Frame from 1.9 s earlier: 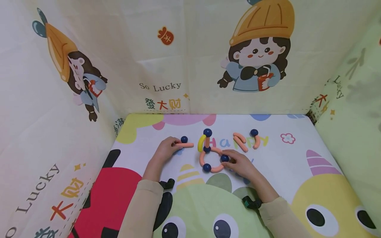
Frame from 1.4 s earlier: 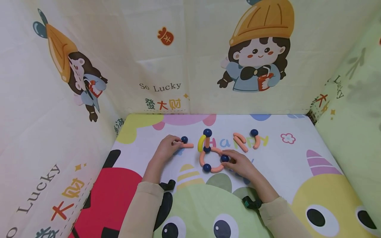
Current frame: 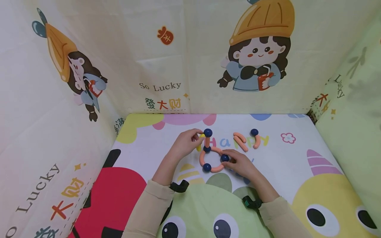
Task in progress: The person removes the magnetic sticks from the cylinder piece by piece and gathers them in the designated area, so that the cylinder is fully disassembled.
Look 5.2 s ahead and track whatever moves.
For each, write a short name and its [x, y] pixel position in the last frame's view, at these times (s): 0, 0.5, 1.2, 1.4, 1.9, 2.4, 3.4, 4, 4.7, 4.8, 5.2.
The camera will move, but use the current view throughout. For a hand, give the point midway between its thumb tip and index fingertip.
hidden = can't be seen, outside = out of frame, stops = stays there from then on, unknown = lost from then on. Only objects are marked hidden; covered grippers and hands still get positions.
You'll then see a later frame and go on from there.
yellow curved magnetic stick: [199, 145] [193, 141] [184, 151] [185, 151] [185, 151] [183, 149] stops
dark blue magnetic ball: [208, 132] [208, 132] [208, 132] [208, 132] [208, 132] [208, 132] [208, 131] [206, 130] [198, 126] [192, 127] [178, 134]
left hand: [203, 138] [193, 135] [178, 148] [178, 148] [178, 147] [191, 136] [211, 131] [208, 130] [199, 126] [194, 127] [178, 133]

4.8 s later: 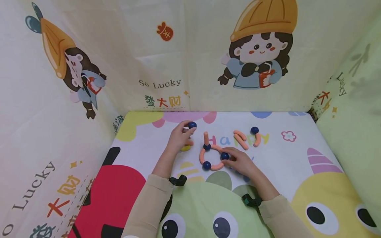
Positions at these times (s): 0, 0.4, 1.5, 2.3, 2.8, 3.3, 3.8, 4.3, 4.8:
dark blue magnetic ball: [192, 126] [177, 132] [176, 136] [172, 143] stops
pink straight magnetic stick: [206, 138] [206, 138] [206, 138] [206, 137] [206, 137] [205, 135] [199, 136] [189, 150] [185, 156]
left hand: [193, 125] [178, 131] [180, 133] [207, 140] [209, 141] [205, 139] [196, 142] [187, 152] [180, 158]

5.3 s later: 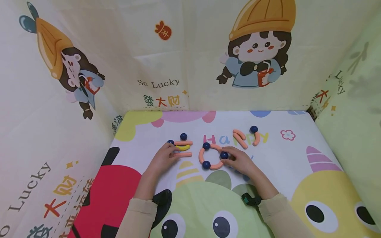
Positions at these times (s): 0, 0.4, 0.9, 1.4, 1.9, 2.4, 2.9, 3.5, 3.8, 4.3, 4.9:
pink curved magnetic stick: [201, 155] [201, 155] [202, 155] [203, 155] [202, 156] [202, 156] [201, 156] [200, 156] [197, 155] [192, 158] [185, 154]
left hand: [180, 157] [199, 161] [207, 166] [207, 167] [204, 164] [204, 153] [202, 154] [201, 152] [199, 147] [190, 152] [180, 151]

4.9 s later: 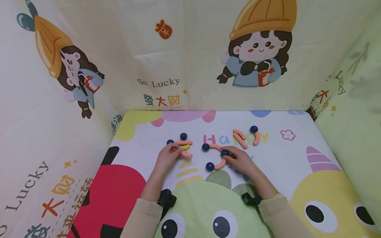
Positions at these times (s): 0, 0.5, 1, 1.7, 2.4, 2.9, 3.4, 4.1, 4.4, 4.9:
pink curved magnetic stick: [185, 154] [181, 157] stops
left hand: [180, 151] [175, 155] [175, 156] [174, 156] [203, 162] [214, 167] [215, 168] [212, 169] [212, 167] [210, 163]

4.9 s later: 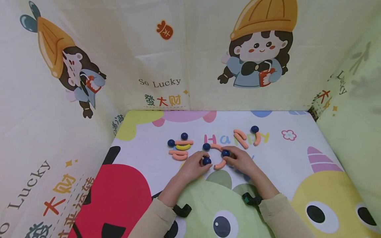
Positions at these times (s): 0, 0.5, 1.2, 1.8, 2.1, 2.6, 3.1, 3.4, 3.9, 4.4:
dark blue magnetic ball: [206, 161] [195, 148] [176, 133] [176, 135] stops
left hand: [210, 163] [199, 147] [178, 131] [178, 134] [177, 133] [195, 140] [207, 146] [210, 145] [210, 147] [210, 144]

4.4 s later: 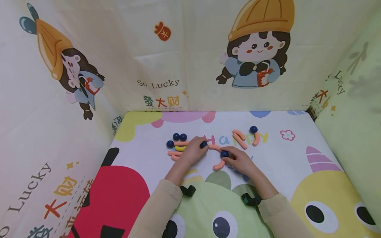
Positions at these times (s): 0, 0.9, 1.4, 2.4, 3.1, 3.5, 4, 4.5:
dark blue magnetic ball: [204, 144] [163, 138] [156, 146] hidden [158, 145] stops
left hand: [209, 144] [163, 137] [155, 145] [171, 142] [220, 164] [221, 169] stops

